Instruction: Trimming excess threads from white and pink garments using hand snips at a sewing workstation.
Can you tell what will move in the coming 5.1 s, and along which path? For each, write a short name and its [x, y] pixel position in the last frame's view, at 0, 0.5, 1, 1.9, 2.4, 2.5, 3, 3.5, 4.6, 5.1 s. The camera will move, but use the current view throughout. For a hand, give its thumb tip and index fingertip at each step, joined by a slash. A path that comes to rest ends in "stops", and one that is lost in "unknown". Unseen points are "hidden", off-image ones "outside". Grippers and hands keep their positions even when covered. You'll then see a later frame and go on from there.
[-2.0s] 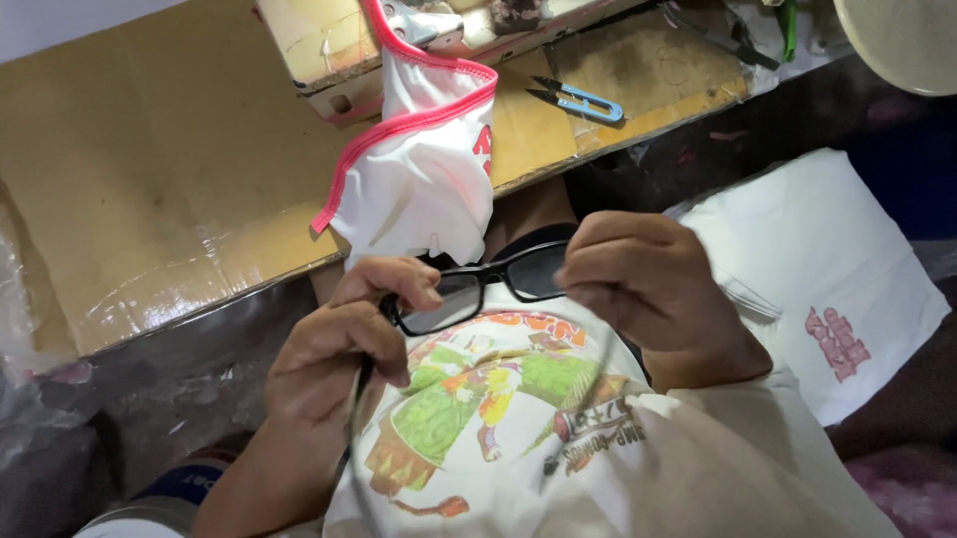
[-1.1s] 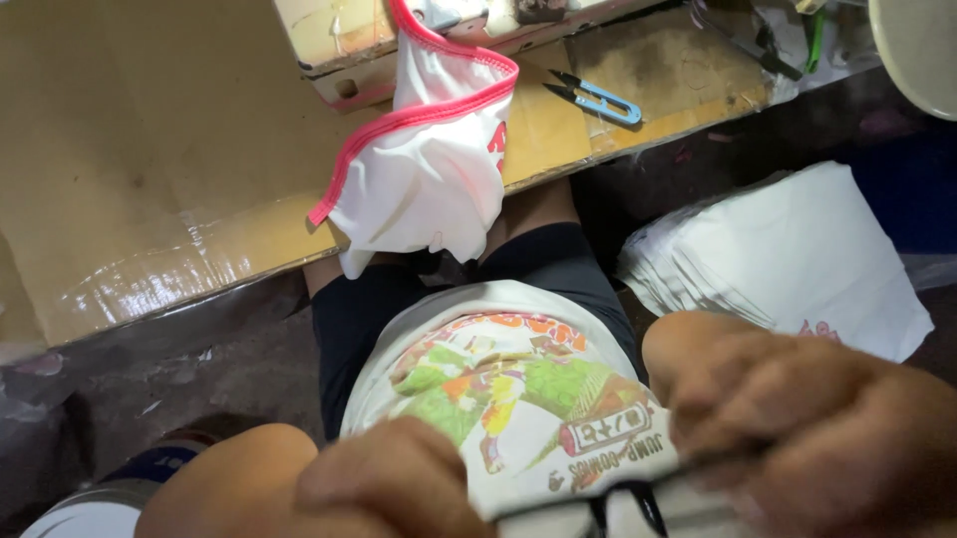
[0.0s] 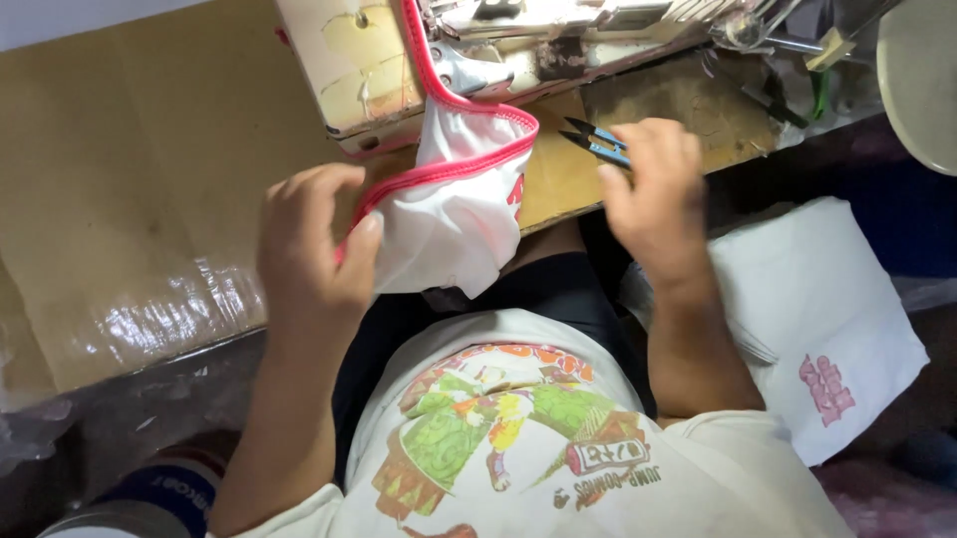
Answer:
white garment with pink trim: [449, 205] [460, 195] [458, 195] [454, 197] [456, 193] [454, 194] [455, 194] [453, 192] [453, 182] [450, 179]
blue thread snips: [604, 145] [600, 146] [552, 215] [508, 243] [506, 244] [506, 246] [506, 246] [511, 223] [474, 211] [470, 210]
left hand: [360, 223]/[360, 185] [404, 207]/[397, 186] [401, 220]/[400, 216] [401, 226]/[404, 219] [401, 227]/[407, 217] [401, 227]/[407, 217] [401, 229]/[407, 217] [407, 233]/[416, 223] [396, 239]/[411, 212] [397, 243]/[412, 212]
right hand: [606, 167]/[614, 135] [613, 146]/[601, 149] [550, 216]/[534, 185] [490, 255]/[482, 209] [491, 254]/[483, 212] [490, 253]/[481, 212] [492, 254]/[480, 213] [493, 239]/[487, 196] [458, 222]/[448, 185] [456, 222]/[447, 185]

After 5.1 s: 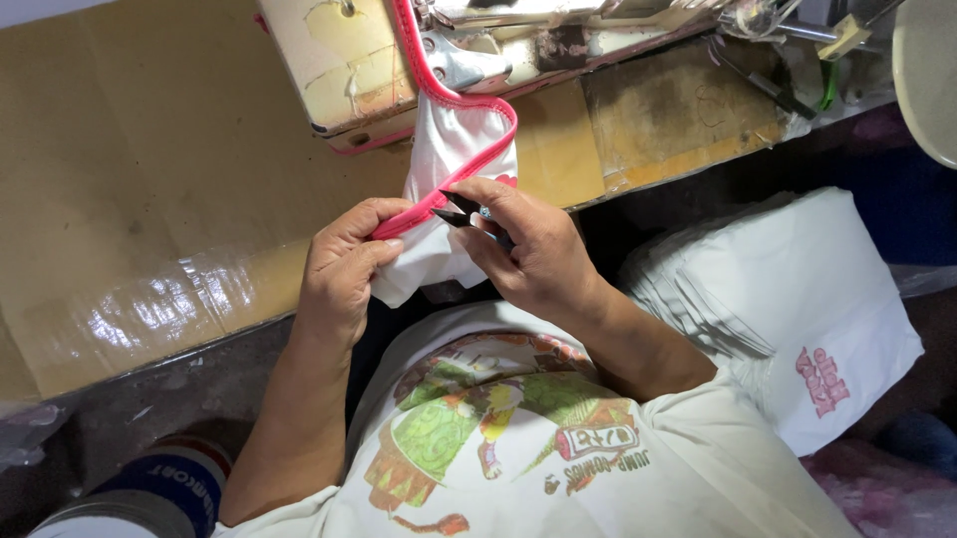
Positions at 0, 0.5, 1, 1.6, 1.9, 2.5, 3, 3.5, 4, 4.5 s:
blue thread snips: [474, 217] [475, 217] [495, 214] [472, 232] [483, 233] [491, 248] stops
left hand: [398, 249]/[413, 215] [412, 255]/[430, 223] [402, 257]/[420, 223] [412, 263]/[431, 230] [414, 266]/[431, 250] [416, 253]/[432, 250] [423, 244]/[438, 246] [430, 244]/[444, 245] [434, 247]/[448, 251] [433, 247]/[445, 253]
right hand: [460, 229]/[450, 191] [458, 224]/[450, 182] [476, 225]/[467, 197] [456, 249]/[449, 220] [469, 238]/[462, 223] [480, 263]/[475, 240] [483, 261]/[477, 237] [488, 258]/[481, 234] [480, 256]/[476, 232] [472, 254]/[467, 231]

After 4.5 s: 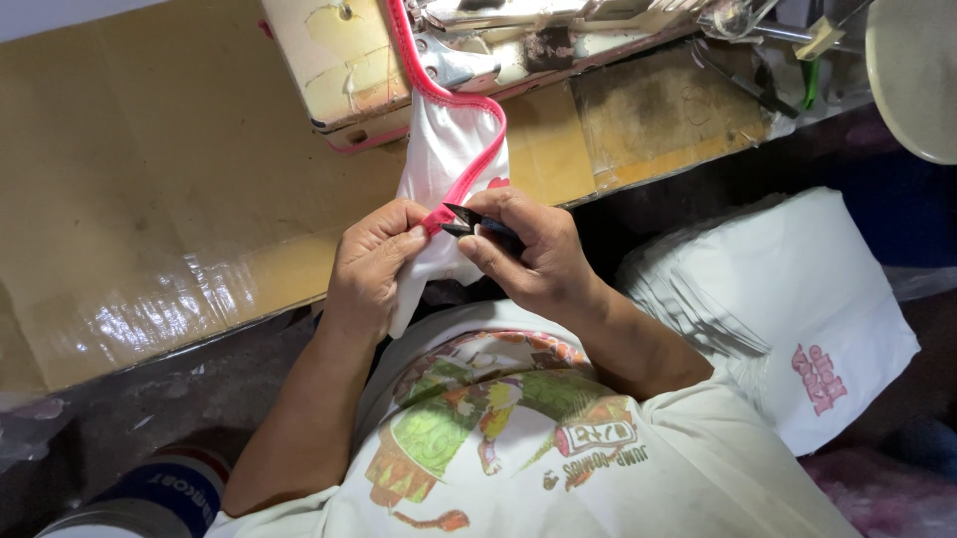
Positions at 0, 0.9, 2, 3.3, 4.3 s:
white garment with pink trim: [450, 182] [450, 182] [454, 187] [445, 203] [450, 187]
blue thread snips: [480, 224] [474, 229] [502, 263] [500, 177] [461, 238]
left hand: [427, 231]/[439, 237] [426, 226]/[436, 236] [456, 237]/[469, 258] [421, 230]/[429, 239] [414, 260]/[425, 241]
right hand: [464, 236]/[459, 213] [463, 242]/[458, 219] [488, 277]/[479, 239] [473, 178]/[487, 197] [442, 253]/[443, 231]

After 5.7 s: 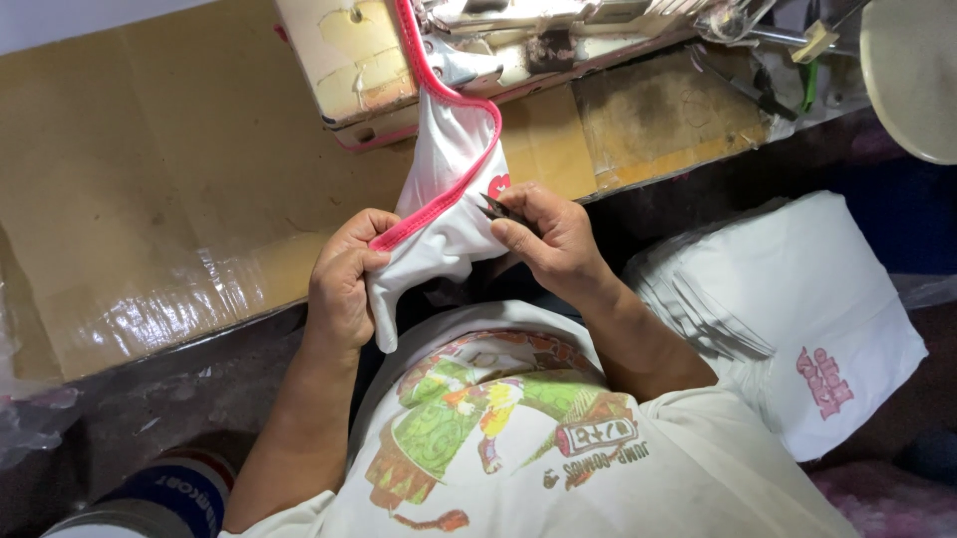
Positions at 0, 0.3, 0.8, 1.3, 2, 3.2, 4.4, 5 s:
white garment with pink trim: [443, 212] [428, 228] [315, 253] [279, 227] [279, 244] [229, 287] [474, 257] [294, 218]
blue thread snips: [508, 214] [518, 215] [523, 209] [515, 194] [508, 142] outside [668, 159] [508, 233]
left hand: [383, 256]/[400, 233] [342, 276]/[362, 240] [81, 333]/[95, 303] outside [275, 109]/[276, 125] [332, 174]/[300, 214] [325, 261]/[348, 241] [430, 274]/[430, 249]
right hand: [493, 221]/[492, 210] [496, 227]/[496, 215] [514, 220]/[514, 202] [497, 205]/[498, 172] [508, 158]/[500, 120] [437, 33]/outside [623, 165]/[628, 173] [483, 244]/[485, 241]

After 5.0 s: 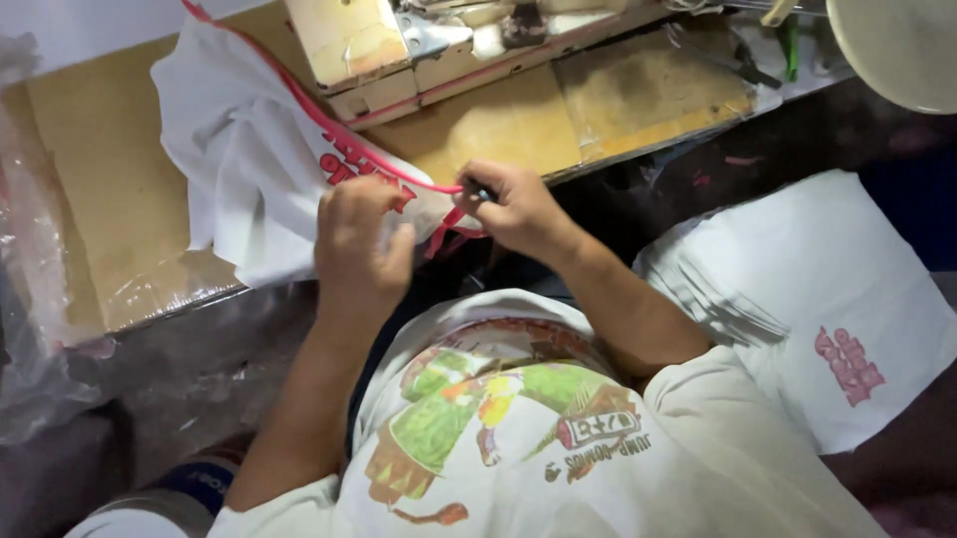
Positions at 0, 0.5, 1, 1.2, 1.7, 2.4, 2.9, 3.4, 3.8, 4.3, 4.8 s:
white garment with pink trim: [284, 172] [312, 181] [310, 183] [310, 185] [308, 181] stops
blue thread snips: [480, 190] [503, 174] [474, 184] [471, 183] [461, 176] [463, 163] [461, 184] stops
left hand: [404, 221]/[400, 193] [442, 178]/[442, 179] [448, 182]/[446, 184] [447, 185]/[444, 188] [435, 176]/[434, 180] [433, 176]/[428, 180] [438, 182]/[432, 182] [433, 185]/[430, 184] stops
right hand: [457, 200]/[459, 197] [485, 172]/[483, 141] [461, 186]/[455, 170] [458, 183]/[450, 167] [449, 183]/[447, 169] [453, 163]/[447, 155] [452, 190]/[444, 178] [443, 182]/[437, 171] [442, 185]/[436, 174] [444, 185]/[440, 175] [452, 178]/[449, 170]

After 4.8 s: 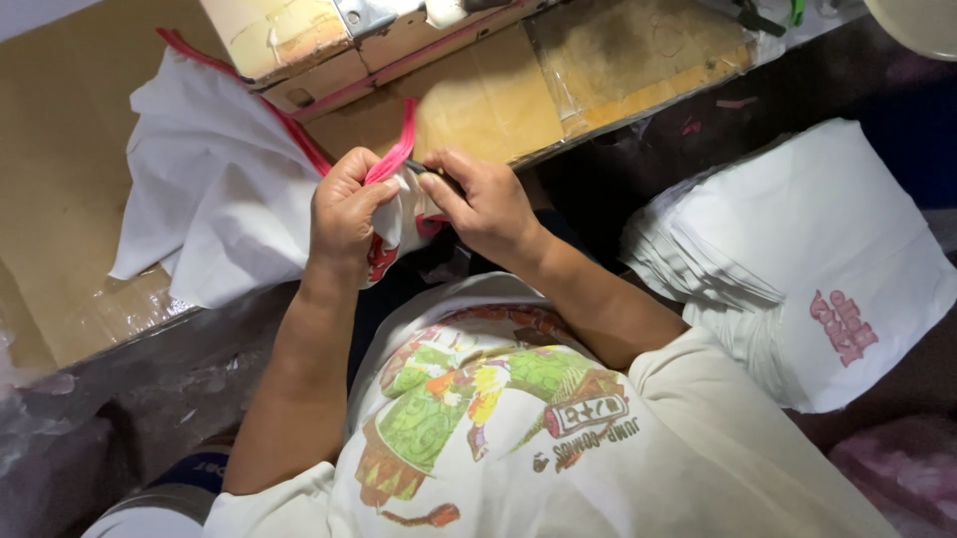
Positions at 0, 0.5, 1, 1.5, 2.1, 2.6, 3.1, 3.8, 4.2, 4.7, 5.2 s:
white garment with pink trim: [251, 188] [251, 190] [249, 187] [252, 187] [229, 188] [231, 230] [208, 235] [205, 236] [224, 245] [218, 237] [228, 237]
blue thread snips: [432, 175] [427, 194] [420, 186] [427, 186] [449, 182] [421, 170] [416, 183] [416, 181] [410, 176] [401, 277] [407, 295]
left hand: [403, 189]/[393, 192] [395, 187]/[388, 188] [397, 192]/[389, 194] [404, 195]/[393, 204] [387, 211]/[365, 222] [293, 234]/[294, 211] [367, 176]/[367, 184] [292, 164]/[286, 160] [384, 257]/[399, 251] [341, 233]/[333, 184] [379, 240]/[380, 201]
right hand: [423, 177]/[419, 166] [422, 199]/[414, 187] [411, 193]/[401, 181] [412, 187]/[405, 178] [435, 209]/[398, 142] [386, 158]/[381, 148] [383, 173]/[373, 168] [378, 177]/[383, 183] [378, 174]/[383, 178] [398, 273]/[370, 254] [404, 294]/[383, 276]

